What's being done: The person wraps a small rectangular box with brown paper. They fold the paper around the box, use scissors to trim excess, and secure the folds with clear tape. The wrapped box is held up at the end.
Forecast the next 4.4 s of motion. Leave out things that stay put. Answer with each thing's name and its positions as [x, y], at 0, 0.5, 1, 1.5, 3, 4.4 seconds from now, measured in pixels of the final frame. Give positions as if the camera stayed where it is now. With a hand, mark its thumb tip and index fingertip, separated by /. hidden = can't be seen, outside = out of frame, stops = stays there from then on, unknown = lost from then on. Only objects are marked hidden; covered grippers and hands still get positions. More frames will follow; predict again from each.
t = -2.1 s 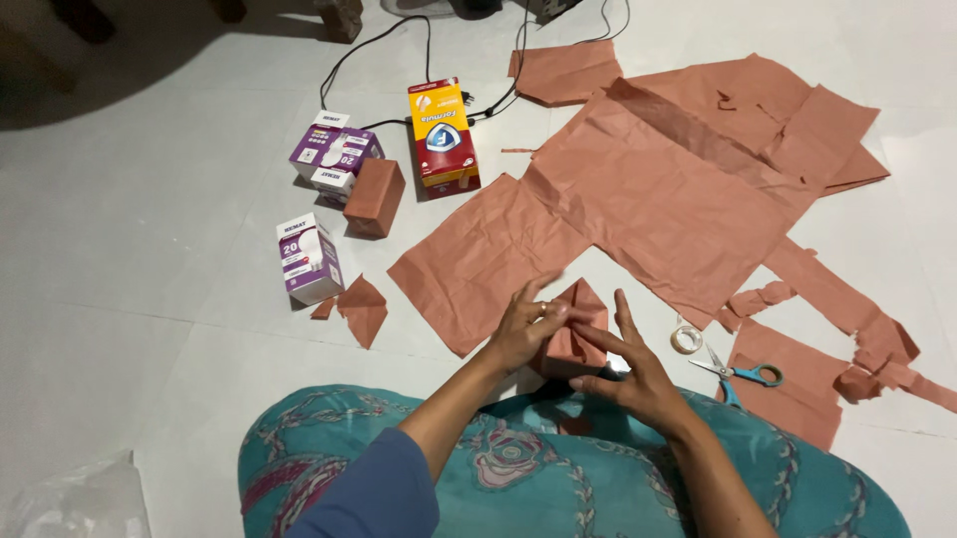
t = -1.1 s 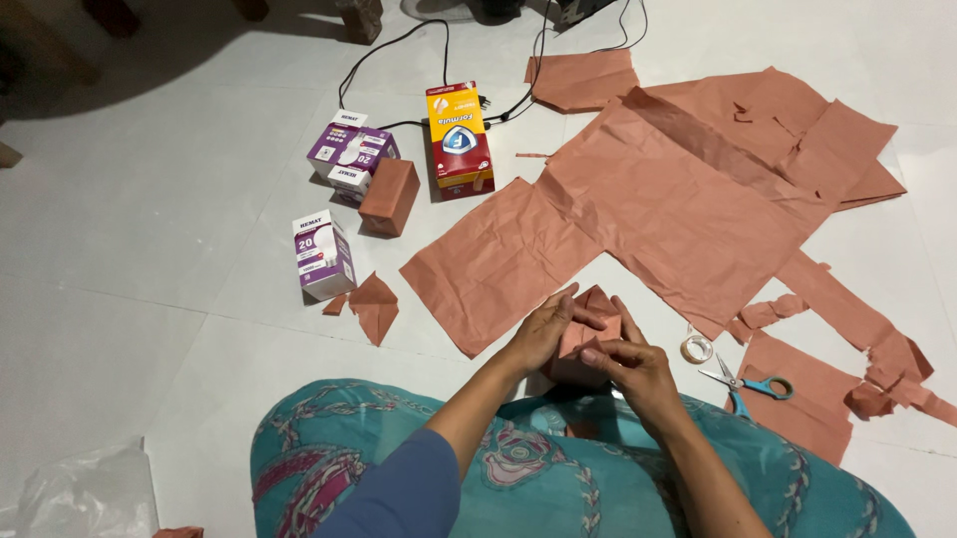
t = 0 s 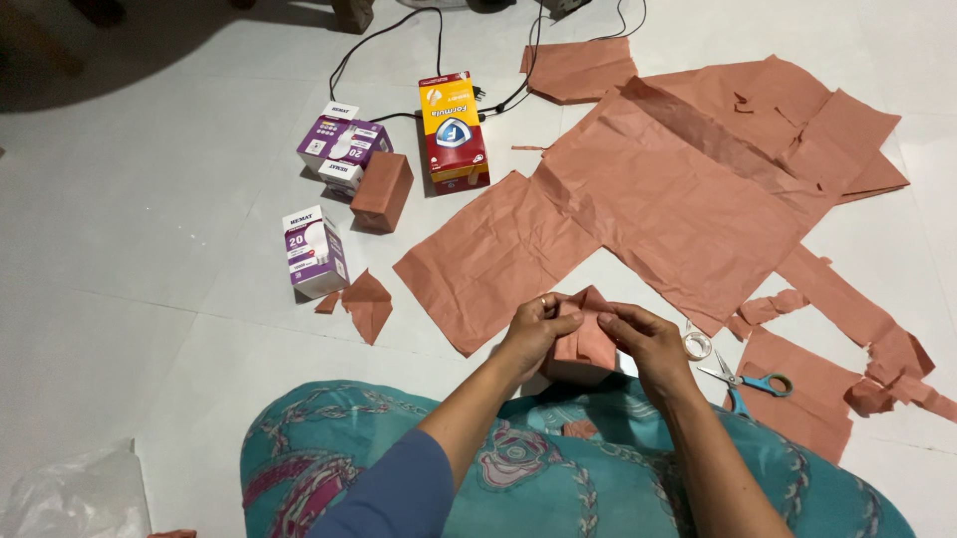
small box partly wrapped in brown paper: [582, 338] [581, 344] [579, 346] [585, 348] [597, 353] [597, 350]
left hand: [579, 315]/[581, 305] [573, 321]/[583, 309] [576, 320]/[583, 307] [578, 321]/[582, 310] [588, 337]/[593, 329] [592, 347]/[598, 313]
right hand: [609, 321]/[601, 311] [609, 320]/[598, 311] [609, 319]/[600, 312] [607, 319]/[600, 311] [627, 343]/[614, 337] [616, 352]/[605, 334]

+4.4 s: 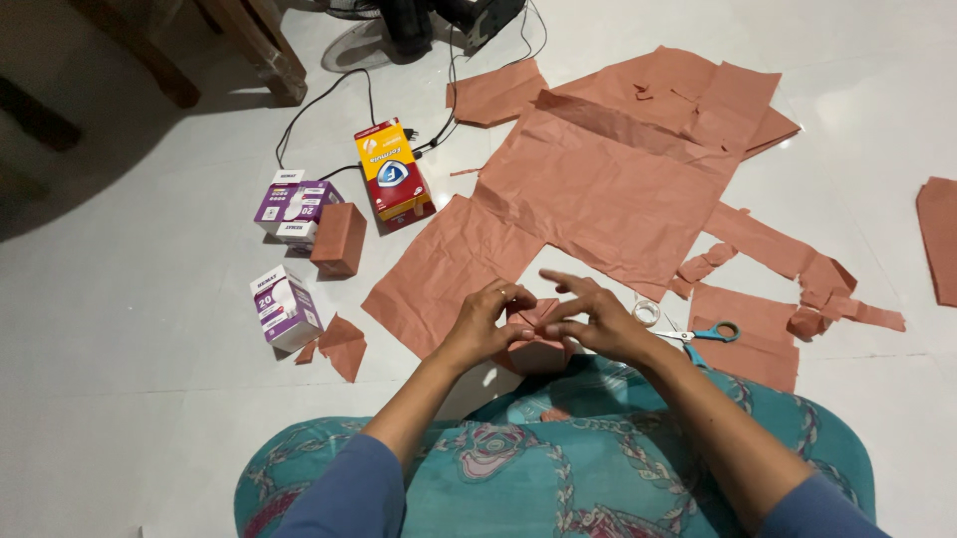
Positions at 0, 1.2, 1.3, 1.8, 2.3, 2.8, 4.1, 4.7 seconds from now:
roll of clear tape: [646, 312] [646, 312] [646, 312] [646, 312] [646, 312] [640, 304] [568, 333] [596, 334]
left hand: [530, 336]/[530, 304] [532, 367]/[534, 325] [532, 352]/[534, 325] [528, 333]/[532, 312] [527, 321]/[516, 282] [519, 328]/[527, 282] [551, 320]/[548, 312] [558, 325]/[554, 317]
right hand: [553, 336]/[540, 321] [539, 346]/[531, 332] [538, 341]/[532, 331] [532, 331]/[533, 322] [531, 312]/[544, 300] [631, 299]/[650, 298] [564, 348]/[559, 329] [592, 341]/[591, 339]

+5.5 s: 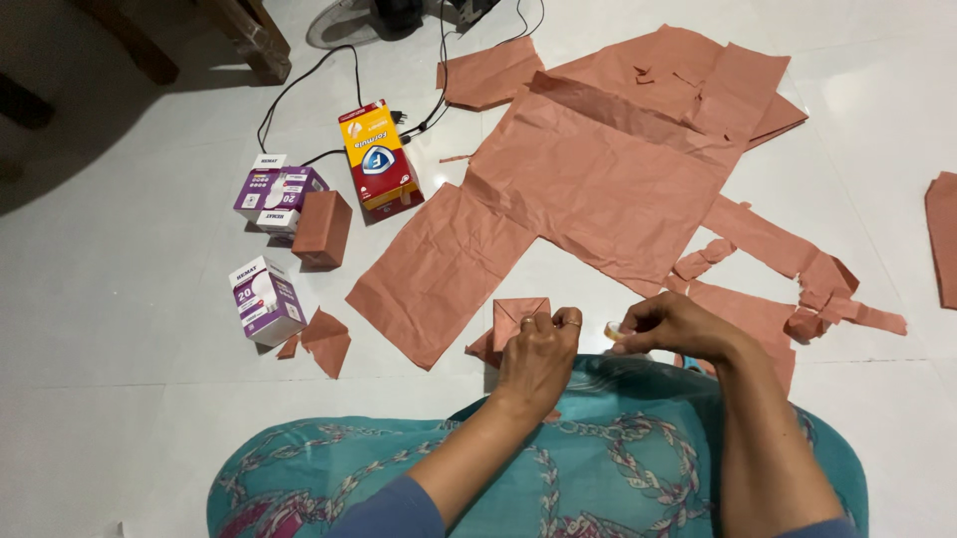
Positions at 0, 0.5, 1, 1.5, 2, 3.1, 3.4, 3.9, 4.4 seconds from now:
roll of clear tape: [615, 332] [658, 319] [641, 313] [618, 314] [622, 322] stops
blue-handled scissors: [688, 360] [688, 360] [688, 360] [688, 360] [676, 333] [722, 346] [691, 330] [652, 327] [639, 320]
left hand: [552, 336]/[556, 321] [557, 336]/[557, 322] [555, 340]/[555, 329] [549, 342]/[548, 325] [555, 343]/[549, 323] [559, 334]/[561, 339] stops
right hand: [618, 350]/[627, 349] [664, 334]/[671, 328] [648, 326]/[655, 312] [624, 328]/[616, 316] [698, 365]/[696, 348] [698, 349]/[700, 315] [680, 322]/[654, 294] [645, 303]/[633, 298] [635, 297]/[630, 299]

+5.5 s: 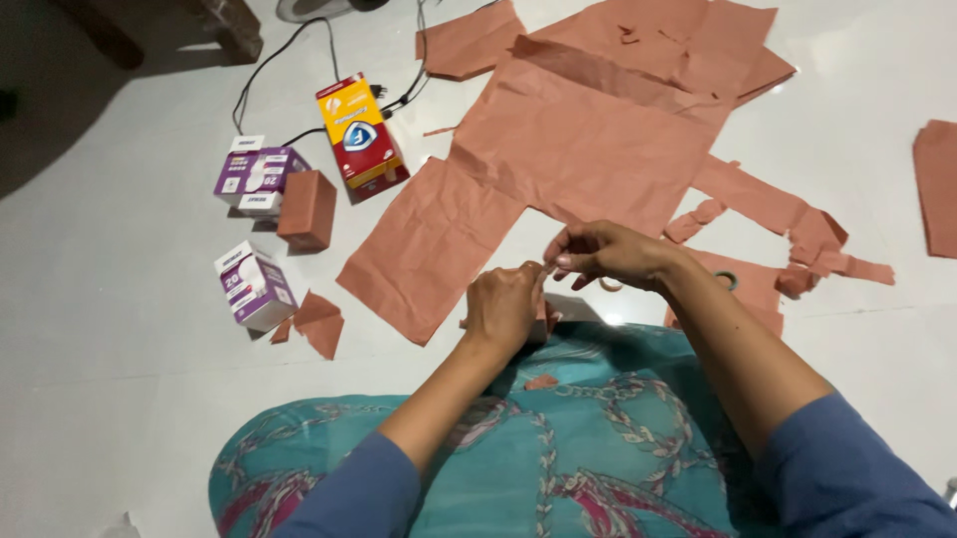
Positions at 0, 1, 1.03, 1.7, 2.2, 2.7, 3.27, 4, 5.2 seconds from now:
small box partly wrapped in brown paper: [531, 311] [523, 298] [523, 298] [509, 303] [510, 303] [510, 310] [512, 314] [509, 312] [496, 247]
cut piece of clear tape: [549, 269] [567, 242] [558, 247] [520, 273] [517, 271] hidden hidden hidden hidden
left hand: [541, 274]/[534, 276] [533, 296]/[478, 209] [532, 294]/[477, 205] [521, 301]/[474, 211] [506, 286]/[479, 213] [505, 289]/[485, 216] [493, 288]/[483, 217] [483, 290]/[484, 223] [472, 253]/[458, 242]
right hand: [561, 263]/[550, 261] [575, 234]/[572, 241] [569, 242]/[566, 248] [524, 282]/[527, 274] [531, 280]/[533, 278] [518, 289]/[518, 282] [518, 291]/[520, 288] [519, 287]/[504, 279] [599, 230]/[589, 237]

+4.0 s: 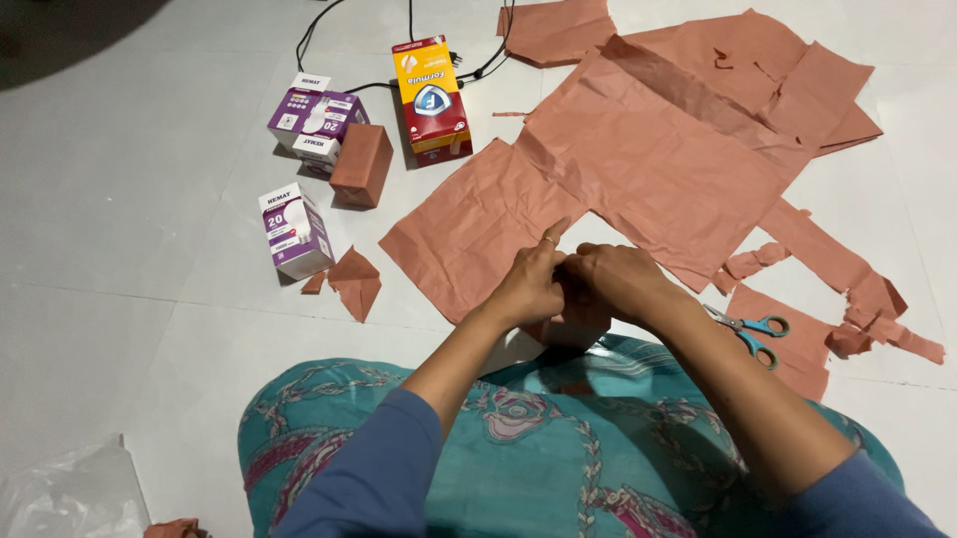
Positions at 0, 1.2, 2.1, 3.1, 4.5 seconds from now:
small box partly wrapped in brown paper: [573, 314] [566, 245] [593, 256] [588, 260] [573, 263]
left hand: [552, 287]/[566, 218] [545, 245]/[524, 231] [561, 286]/[546, 210] [561, 279]/[568, 255] [551, 271]/[528, 260]
right hand: [588, 291]/[572, 279] [673, 249]/[656, 253] [622, 292]/[622, 238] [613, 273]/[617, 256] [559, 283]/[594, 227]

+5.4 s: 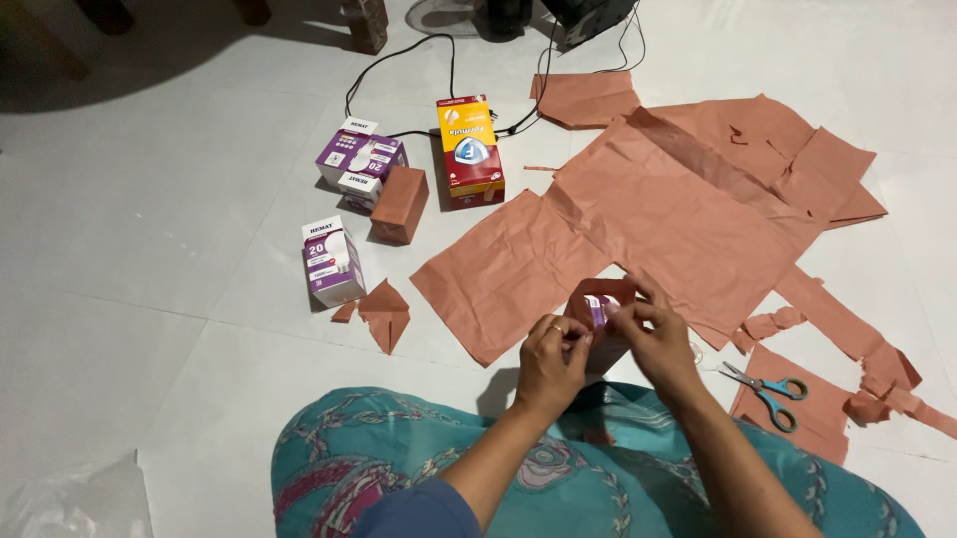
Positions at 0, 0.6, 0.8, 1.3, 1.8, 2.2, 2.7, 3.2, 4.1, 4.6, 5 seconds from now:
small box partly wrapped in brown paper: [601, 320] [602, 329] [609, 328] [614, 323] [616, 320] [605, 313] [626, 328] [613, 320] [604, 325] [608, 326] [612, 329]
left hand: [587, 335]/[582, 334] [564, 319]/[575, 296] [566, 320]/[579, 296] [616, 366]/[556, 315] [619, 363]/[564, 308] [604, 355]/[582, 305] [597, 366]/[593, 311] [625, 362]/[597, 294] [580, 349]/[592, 335] [589, 362]/[591, 341] [590, 368]/[604, 327]
right hand: [610, 312]/[612, 322] [606, 345]/[617, 327] [600, 338]/[619, 342] [673, 306]/[664, 285] [621, 324]/[638, 297] [585, 333]/[594, 329] [685, 311]/[634, 307] [676, 311]/[619, 295] [615, 355]/[591, 347] [597, 311]/[609, 279] [607, 279]/[611, 264]

